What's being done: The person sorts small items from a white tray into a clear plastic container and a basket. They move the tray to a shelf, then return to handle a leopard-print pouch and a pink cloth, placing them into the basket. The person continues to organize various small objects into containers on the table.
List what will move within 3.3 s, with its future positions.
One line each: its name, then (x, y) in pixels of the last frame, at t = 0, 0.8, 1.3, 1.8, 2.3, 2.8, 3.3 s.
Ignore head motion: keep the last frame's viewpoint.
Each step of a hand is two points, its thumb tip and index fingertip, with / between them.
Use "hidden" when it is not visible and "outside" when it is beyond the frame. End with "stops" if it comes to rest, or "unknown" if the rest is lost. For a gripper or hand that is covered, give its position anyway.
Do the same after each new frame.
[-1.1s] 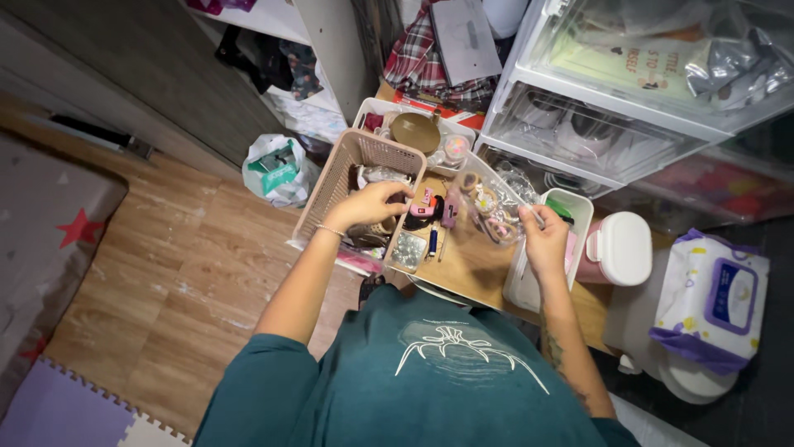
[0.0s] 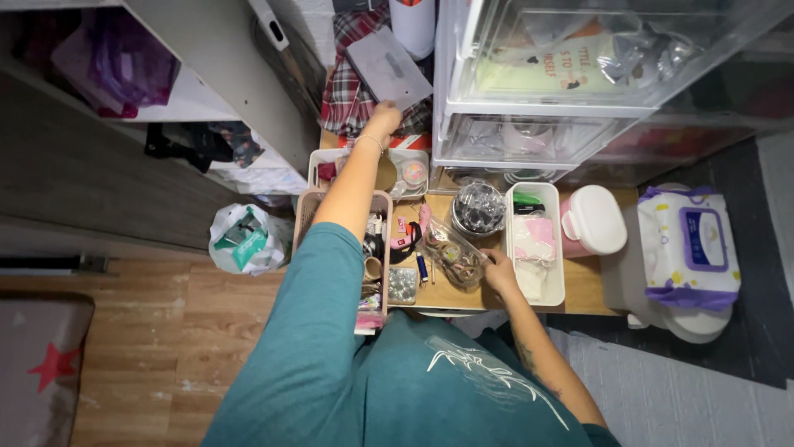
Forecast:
gray translucent zip pouch: (388, 70) (447, 287) (469, 292) (496, 285) (506, 260) (492, 265) (489, 261)
clear plastic bag of hair ties: (452, 255) hidden hidden hidden (489, 274) hidden hidden
left hand: (395, 112)/(398, 100) (416, 242)/(421, 231) (425, 244)/(425, 230) (458, 256)/(460, 248) (465, 233)/(446, 218) (469, 243)/(451, 231) (449, 253)/(446, 225)
right hand: (480, 257)/(479, 250) (456, 257)/(453, 240) (483, 266)/(480, 258) (491, 262)/(489, 254) (522, 264)/(523, 257) (486, 269)/(485, 263) (495, 240)/(495, 241)

